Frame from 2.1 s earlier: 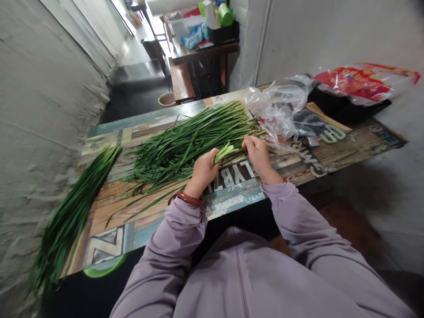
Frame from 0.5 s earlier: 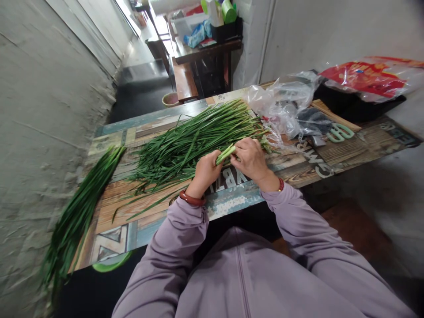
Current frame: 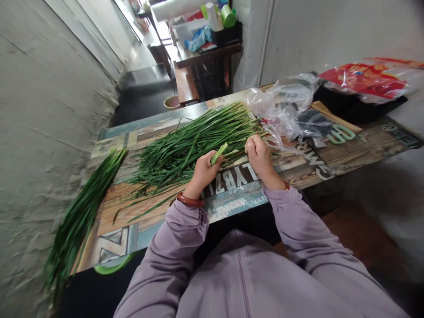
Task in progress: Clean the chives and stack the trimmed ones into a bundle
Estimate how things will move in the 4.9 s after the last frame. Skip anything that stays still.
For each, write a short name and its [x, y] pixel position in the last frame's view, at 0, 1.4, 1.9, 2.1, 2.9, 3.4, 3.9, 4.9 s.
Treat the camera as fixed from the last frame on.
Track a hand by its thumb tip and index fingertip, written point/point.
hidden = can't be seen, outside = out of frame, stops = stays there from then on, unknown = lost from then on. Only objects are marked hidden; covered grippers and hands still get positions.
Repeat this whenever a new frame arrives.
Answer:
small bunch of green chives: [205, 170] [197, 167] [207, 168] [191, 180] outside [31, 186] [82, 208] hidden
left hand: [221, 157]/[219, 164] [191, 147]/[196, 149] [213, 163]/[216, 155] [195, 153]/[199, 157] unknown
right hand: [249, 140]/[246, 147] [195, 178]/[193, 160] [195, 165]/[192, 164] unknown

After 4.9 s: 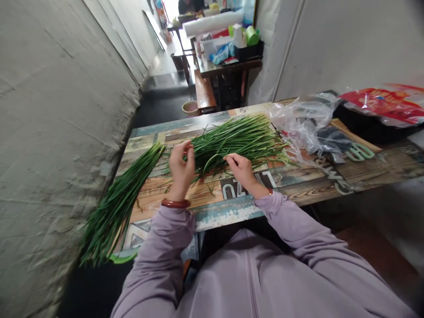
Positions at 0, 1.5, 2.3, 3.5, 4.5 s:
thin bunch of green chives: [211, 162] [207, 162] [207, 170] [201, 173] [194, 175]
left hand: [191, 149]/[191, 142] [219, 159]/[221, 155] [224, 160]/[225, 167] [223, 159]/[226, 162] [226, 161]/[228, 159]
right hand: [226, 158]/[222, 161] [231, 158]/[227, 159] [247, 150]/[243, 155] [261, 140]/[259, 140] [236, 159]/[235, 160]

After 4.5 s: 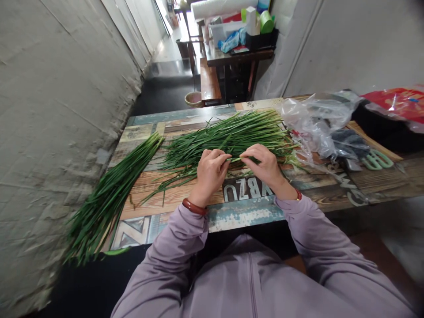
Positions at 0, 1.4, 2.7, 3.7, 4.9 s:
thin bunch of green chives: [193, 173] [195, 181] [201, 179] [203, 178] [206, 179]
left hand: [230, 160]/[232, 158] [228, 163]/[226, 167] [231, 164]/[229, 167] [236, 167]/[235, 169] [235, 165]/[233, 169]
right hand: [242, 158]/[240, 159] [233, 161]/[234, 155] [290, 148]/[284, 142] [247, 160]/[245, 161] [237, 167]/[236, 167]

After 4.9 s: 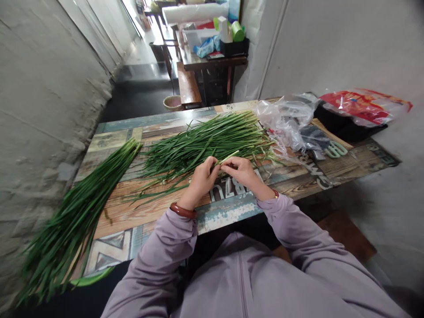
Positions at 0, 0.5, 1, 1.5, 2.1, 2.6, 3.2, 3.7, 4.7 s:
thin bunch of green chives: [191, 182] [188, 182] [190, 183] [187, 185] [188, 184] [188, 182] [183, 182] [160, 190] [184, 185]
left hand: [219, 166]/[217, 169] [217, 166]/[216, 169] [220, 167]/[221, 171] [218, 166]/[213, 174] [219, 165]/[216, 173] [218, 164]/[221, 165] [216, 164]/[217, 163] [188, 154]/[188, 159] [217, 165]/[213, 172]
right hand: [221, 168]/[220, 168] [235, 153]/[235, 152] [227, 159]/[227, 158] [248, 144]/[244, 143] [252, 145]/[251, 145] [232, 159]/[231, 160] [224, 164]/[222, 165] [230, 159]/[229, 160] [227, 161]/[227, 152]

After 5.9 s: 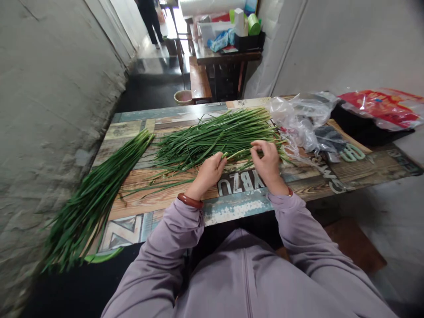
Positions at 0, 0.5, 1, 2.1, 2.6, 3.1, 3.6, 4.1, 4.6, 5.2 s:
thin bunch of green chives: [195, 178] [195, 179] [198, 176] [198, 175] [198, 175] [197, 174] [199, 174] [196, 174] [196, 175] [201, 172]
left hand: [226, 160]/[220, 166] [227, 162]/[221, 169] [230, 163]/[227, 168] [229, 164]/[228, 165] [228, 161]/[226, 164] [228, 160]/[227, 163] [229, 161]/[228, 164] [225, 162]/[226, 162] [225, 162]/[226, 161] [231, 156]/[230, 163]
right hand: [253, 150]/[250, 144] [240, 158]/[236, 155] [238, 157]/[237, 162] [235, 161]/[234, 158] [261, 143]/[256, 149] [232, 162]/[230, 155] [232, 161]/[232, 160] [245, 152]/[243, 147] [243, 152]/[241, 152] [241, 151]/[236, 151]

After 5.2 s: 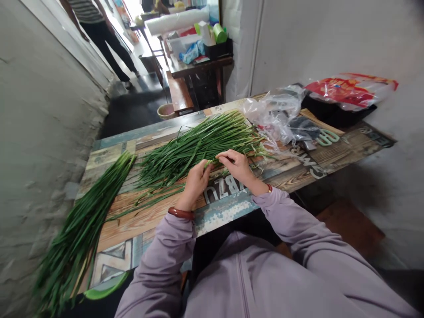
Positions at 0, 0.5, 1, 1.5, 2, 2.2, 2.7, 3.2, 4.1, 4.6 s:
thin bunch of green chives: [184, 186] [189, 184] [191, 183] stops
left hand: [212, 165]/[212, 171] [214, 159]/[215, 165] [215, 159]/[218, 161] [217, 161]/[219, 166] [216, 162]/[215, 170] [216, 162]/[215, 170] [218, 163]/[216, 171] [218, 165]/[216, 171] stops
right hand: [220, 158]/[216, 159] [250, 136]/[246, 137] [239, 148]/[238, 149] [225, 158]/[224, 161] [221, 158]/[221, 149] [219, 162]/[220, 148] [222, 164]/[222, 145] [236, 154]/[234, 140] [226, 163]/[227, 166] [226, 161]/[227, 162]

